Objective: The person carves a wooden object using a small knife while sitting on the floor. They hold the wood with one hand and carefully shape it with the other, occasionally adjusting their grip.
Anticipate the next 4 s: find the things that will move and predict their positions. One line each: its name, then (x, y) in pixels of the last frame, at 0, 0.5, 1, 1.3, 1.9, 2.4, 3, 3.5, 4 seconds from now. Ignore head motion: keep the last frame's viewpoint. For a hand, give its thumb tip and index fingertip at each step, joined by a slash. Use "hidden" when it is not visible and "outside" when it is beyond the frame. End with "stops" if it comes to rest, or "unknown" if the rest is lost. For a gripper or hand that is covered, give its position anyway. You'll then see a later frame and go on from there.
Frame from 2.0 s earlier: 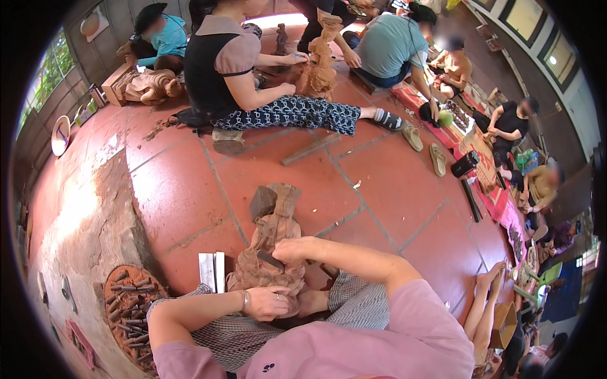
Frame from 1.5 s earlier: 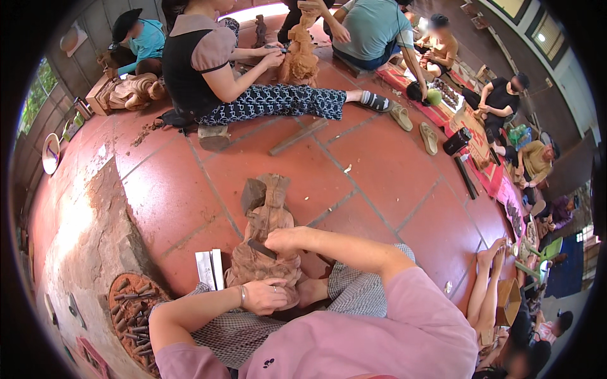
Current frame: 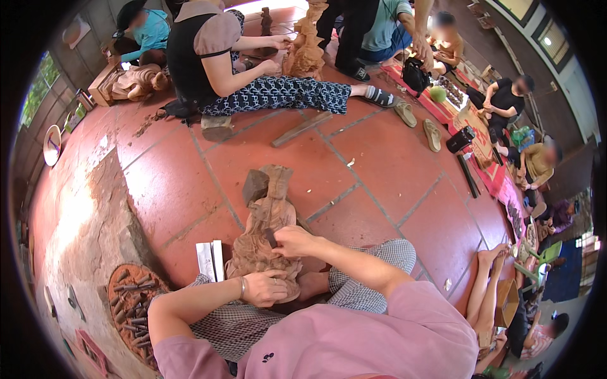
dark flat metal carving knife: (272, 240) (323, 231) (341, 238) (340, 240) (335, 240) (335, 241) (335, 243) (336, 243) (343, 239)
left hand: (275, 301)/(285, 296) (284, 298)/(284, 294) (368, 358)/(399, 343) outside outside outside outside outside (407, 293)/(399, 285)
right hand: (275, 253)/(276, 247) (297, 239)/(297, 240) (318, 238)/(317, 241) (317, 240)/(315, 243) (313, 242)/(311, 246) (312, 244)/(312, 247) (312, 246)/(312, 249) (312, 247)/(312, 250) (315, 246)/(319, 245)

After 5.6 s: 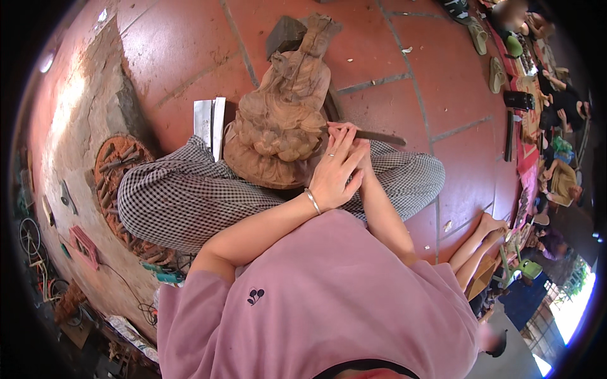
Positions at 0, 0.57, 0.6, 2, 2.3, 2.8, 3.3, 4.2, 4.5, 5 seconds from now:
dark flat metal carving knife: (366, 135) (370, 125) (369, 125) (365, 113) (364, 113) (370, 120) (369, 122) (357, 132) (363, 128) (347, 98)
left hand: (360, 173)/(367, 144) (354, 180)/(359, 143) (353, 180)/(356, 142) (332, 194)/(329, 174) (333, 195)/(330, 174) (337, 194)/(333, 174) (338, 191)/(335, 172) (343, 175)/(347, 153) stops
right hand: (335, 130)/(334, 129) (337, 122)/(335, 124) (336, 122)/(335, 124) (329, 124)/(332, 124) (329, 124)/(331, 124) (335, 123)/(336, 125) (333, 123)/(335, 125) (317, 130)/(322, 130) (322, 126)/(324, 126) (325, 125)/(326, 121)

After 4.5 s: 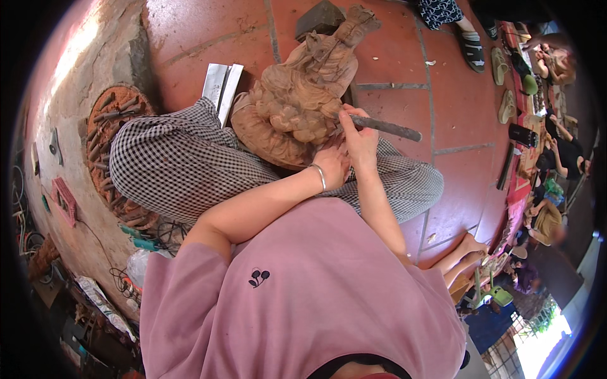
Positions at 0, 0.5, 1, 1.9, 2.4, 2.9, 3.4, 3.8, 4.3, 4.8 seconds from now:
dark flat metal carving knife: (380, 125) (371, 92) (331, 86) (319, 75) (374, 133) (365, 139) (361, 137) (363, 145) (341, 132) (354, 143)
left hand: (346, 169)/(354, 151) (348, 169)/(352, 148) (347, 171)/(351, 151) (348, 171)/(353, 150) (350, 164)/(320, 117) (353, 166)/(329, 121) (352, 164)/(331, 122) (349, 161)/(329, 121) (342, 151)/(319, 112) (344, 158)/(328, 119)
right hand: (340, 114)/(341, 115) (344, 114)/(345, 110) (339, 115)/(333, 105) (324, 112)/(320, 99) (344, 116)/(350, 114) (338, 123)/(343, 121) (335, 122)/(338, 119) (337, 126)/(339, 123) (324, 122)/(330, 119) (335, 130)/(337, 127)

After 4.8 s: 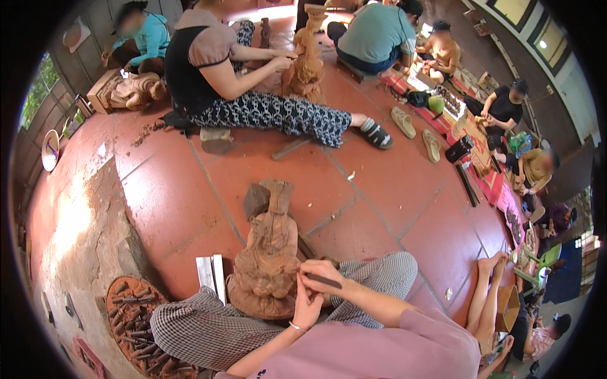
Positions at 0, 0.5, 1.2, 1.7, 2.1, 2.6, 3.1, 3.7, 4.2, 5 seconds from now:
dark flat metal carving knife: (321, 280) (322, 276) (324, 274) (328, 293) (284, 298) (265, 281) (260, 276) (262, 273) (262, 273) (255, 267)
left hand: (321, 292)/(296, 272) (321, 292)/(295, 271) (323, 291)/(298, 269) (330, 302)/(315, 279) (293, 294)/(293, 288) (278, 279)/(281, 277) (274, 279)/(278, 276) (278, 276)/(282, 273) (275, 276)/(280, 274) (268, 272)/(273, 271)
right hand: (302, 278)/(303, 275) (302, 276)/(303, 273) (304, 272)/(307, 272) (313, 279)/(314, 270) (289, 301)/(293, 273) (281, 305)/(291, 270) (277, 306)/(288, 271) (277, 303)/(292, 268) (276, 303)/(291, 270) (271, 301)/(284, 265)

